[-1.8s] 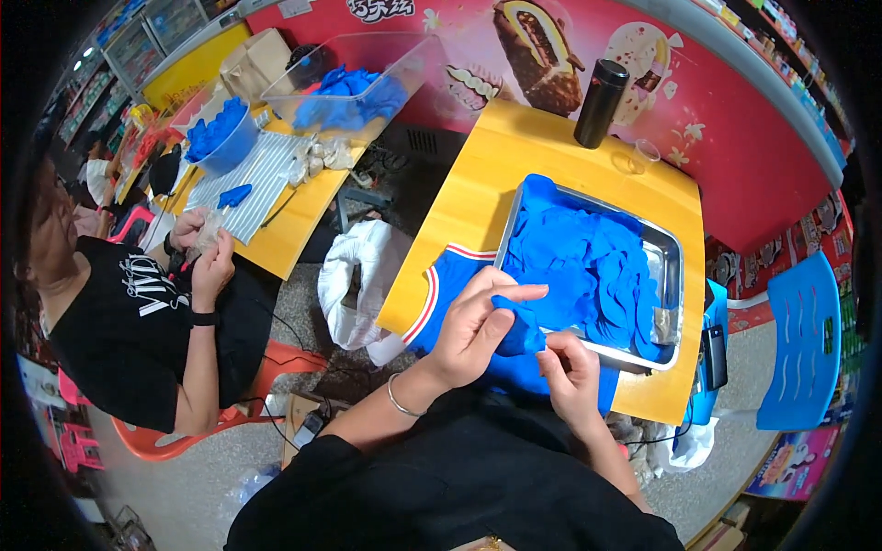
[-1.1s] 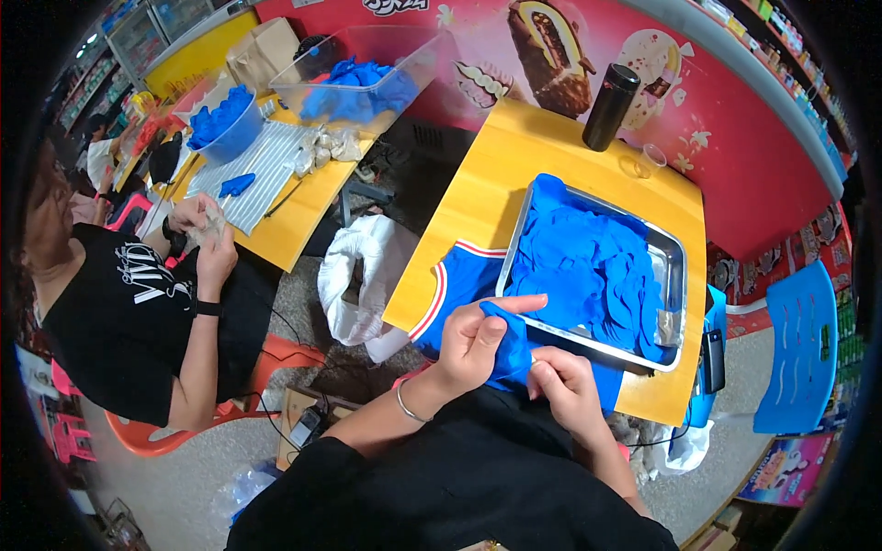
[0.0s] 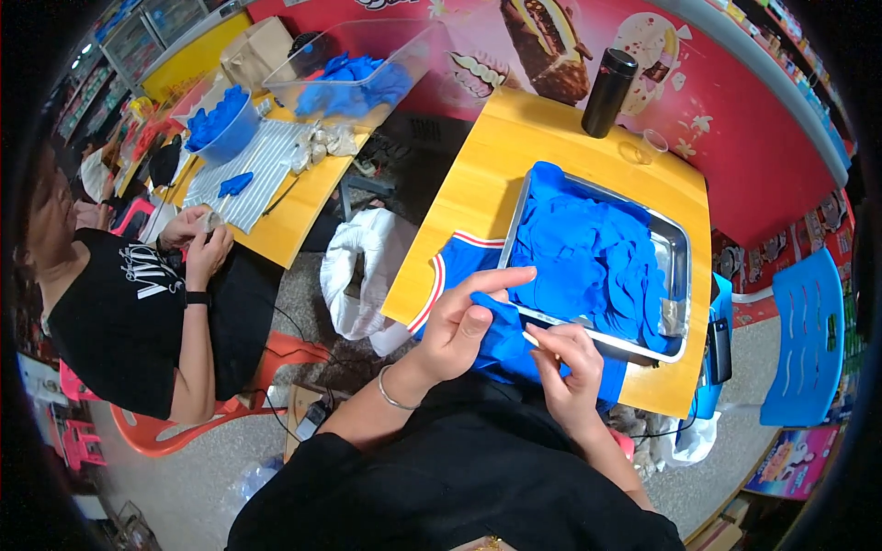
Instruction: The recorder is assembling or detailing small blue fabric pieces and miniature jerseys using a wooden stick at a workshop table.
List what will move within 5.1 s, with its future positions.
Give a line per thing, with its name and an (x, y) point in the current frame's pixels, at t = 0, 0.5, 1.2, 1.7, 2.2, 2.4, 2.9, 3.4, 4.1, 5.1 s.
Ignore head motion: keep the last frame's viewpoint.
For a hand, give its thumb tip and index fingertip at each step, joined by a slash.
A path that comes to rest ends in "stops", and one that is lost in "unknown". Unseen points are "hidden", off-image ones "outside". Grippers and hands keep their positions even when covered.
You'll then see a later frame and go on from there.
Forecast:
blue fabric petal piece: (502, 331) (497, 335) (509, 335) (512, 322) (512, 325) (507, 327) (502, 316) (510, 310) (519, 285) (515, 301)
thin wooden stick: (531, 339) (529, 341) (536, 341) (534, 337) (534, 339) (531, 344) (532, 343) (533, 331) (541, 323) (531, 320)
left hand: (485, 309)/(520, 267) (492, 314)/(529, 276) (514, 318)/(533, 285) (502, 312)/(532, 278) (494, 298)/(522, 284) (493, 300)/(523, 288) (479, 278)/(512, 270) (492, 272)/(522, 280) (510, 258)/(528, 257) (479, 248)/(513, 261)
right hand: (533, 348)/(532, 324) (534, 348)/(535, 332) (538, 346)/(539, 333) (533, 345)/(529, 329) (535, 343)/(535, 326) (532, 349)/(522, 335) (536, 351)/(527, 338) (542, 342)/(537, 326) (551, 335)/(543, 320) (539, 335)/(534, 319)

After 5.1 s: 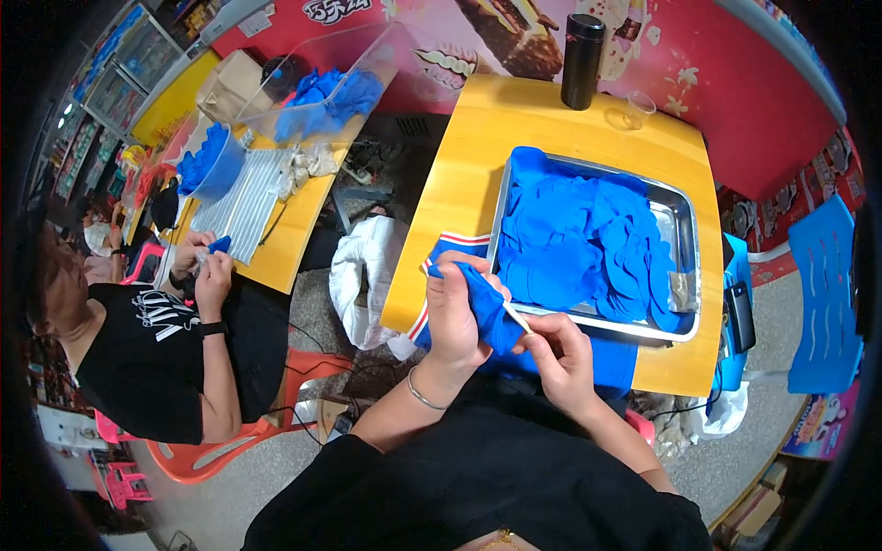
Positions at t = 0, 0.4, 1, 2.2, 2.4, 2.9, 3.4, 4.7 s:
blue fabric petal piece: (489, 309) (486, 308) (485, 307) (498, 331) (494, 335) (499, 337) (501, 334) (473, 320)
thin wooden stick: (520, 320) (515, 322) (516, 330) (529, 340) hidden hidden hidden (515, 324)
left hand: (442, 260)/(484, 265) (442, 265)/(481, 267) (456, 286)/(471, 284) (506, 309)/(496, 296) (502, 312)/(495, 294) (504, 313)/(493, 300) (490, 299)/(499, 294) (475, 304)/(475, 284)

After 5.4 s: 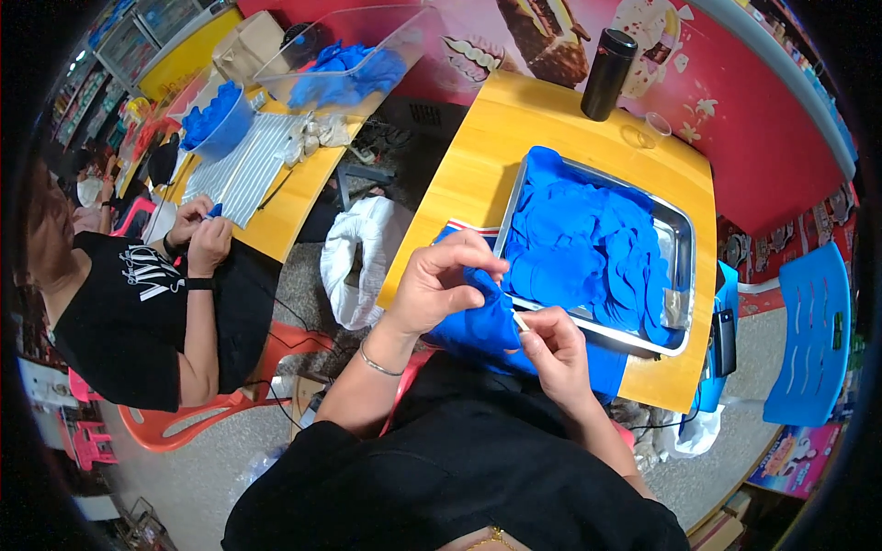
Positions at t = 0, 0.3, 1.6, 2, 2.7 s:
blue fabric petal piece: (489, 314) (488, 315) (496, 315) (468, 275) (562, 281)
thin wooden stick: (521, 322) (521, 325) (534, 316) (613, 259) (635, 273)
left hand: (492, 292)/(497, 278) (489, 294)/(492, 277) (494, 282)/(488, 275) (480, 272)/(485, 259) (561, 261)/(569, 239)
right hand: (526, 332)/(523, 320) (526, 333)/(524, 320) (539, 322)/(538, 307) (629, 293)/(628, 279) (580, 282)/(588, 250)

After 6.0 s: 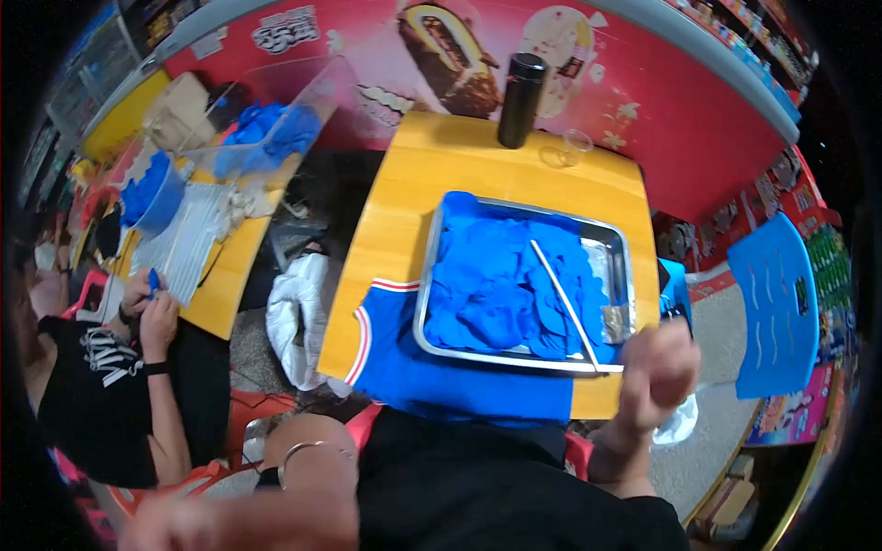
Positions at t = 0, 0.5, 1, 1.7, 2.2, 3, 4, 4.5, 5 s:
small plastic bag of glue: (616, 324) (616, 324) (616, 324) (616, 324) (616, 324) (643, 356) (502, 387) (548, 381) (570, 355)
right hand: (619, 367)/(643, 366) (620, 298)/(637, 275) (635, 300)/(640, 299) (651, 293)/(639, 304) (641, 289)/(639, 280) (641, 317)/(640, 312) (523, 379)/(509, 354) (544, 370)/(563, 367) (589, 349)/(596, 352)

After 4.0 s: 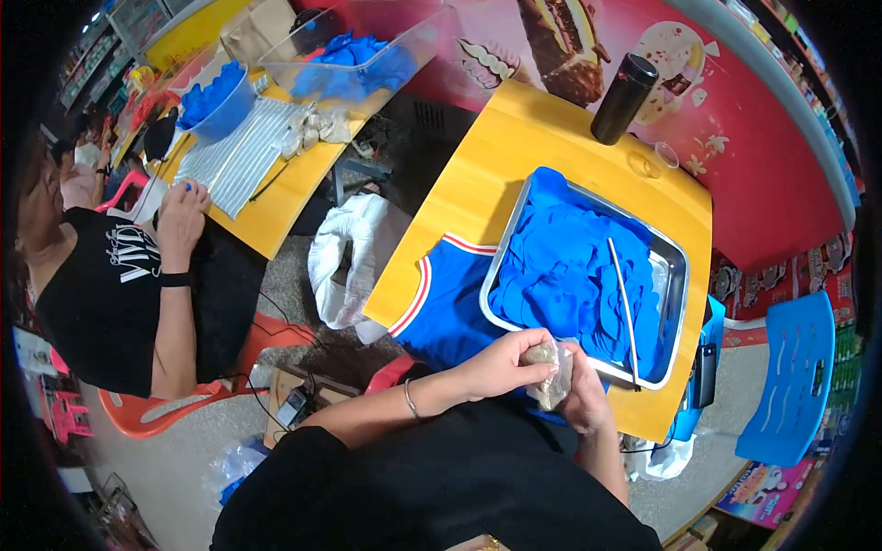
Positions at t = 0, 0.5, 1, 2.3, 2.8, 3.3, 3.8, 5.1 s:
small plastic bag of glue: (547, 375) (594, 380) (618, 359) (534, 376) (529, 374) (528, 376) (544, 361) (537, 340)
blue fabric petal piece: hidden hidden hidden (513, 303) (511, 297) (516, 293) (535, 306) (528, 296)
left hand: (558, 369)/(562, 356) (569, 313)/(582, 284) (538, 285)/(537, 277) (503, 322)/(503, 309) (501, 314)/(501, 300) (511, 306)/(505, 298) (522, 319)/(516, 314) (522, 319)/(521, 313)
right hand: (576, 371)/(564, 343) (597, 368)/(614, 370) (640, 359)/(645, 364) (532, 376)/(527, 374) (528, 381)/(532, 367) (535, 381)/(539, 370) (550, 356)/(549, 357) (532, 332)/(544, 336)

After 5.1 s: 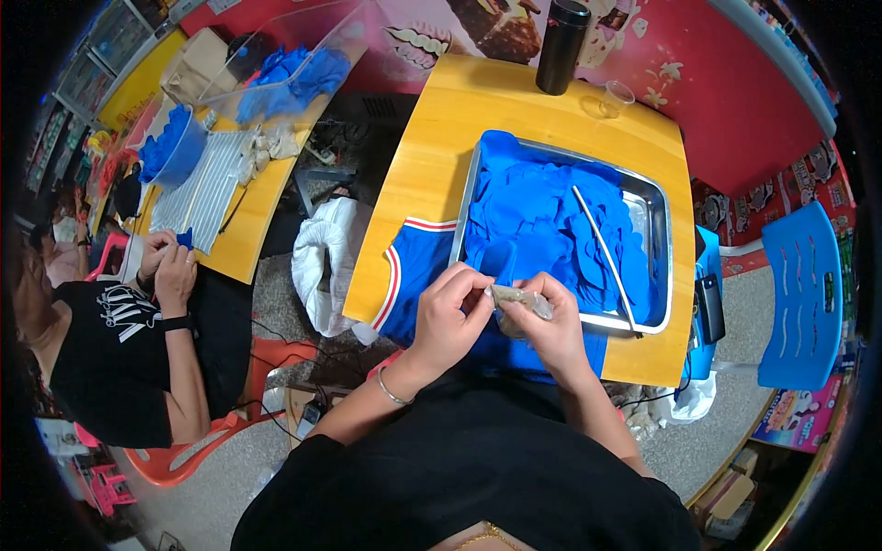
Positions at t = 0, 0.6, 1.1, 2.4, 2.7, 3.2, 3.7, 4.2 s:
blue fabric petal piece: (496, 264) (502, 264) (513, 267) (510, 276) (511, 277) (510, 278) (488, 284) (488, 285)
left hand: (494, 288)/(492, 283) (498, 285)/(495, 282) (506, 291)/(505, 286) (516, 309)/(504, 296) unknown
right hand: (509, 299)/(522, 302) (509, 301)/(521, 298) (519, 288)/(534, 283) (521, 293)/(531, 290) (521, 293)/(532, 291) (520, 293)/(531, 289) (498, 325)/(516, 285) (500, 327)/(511, 275)

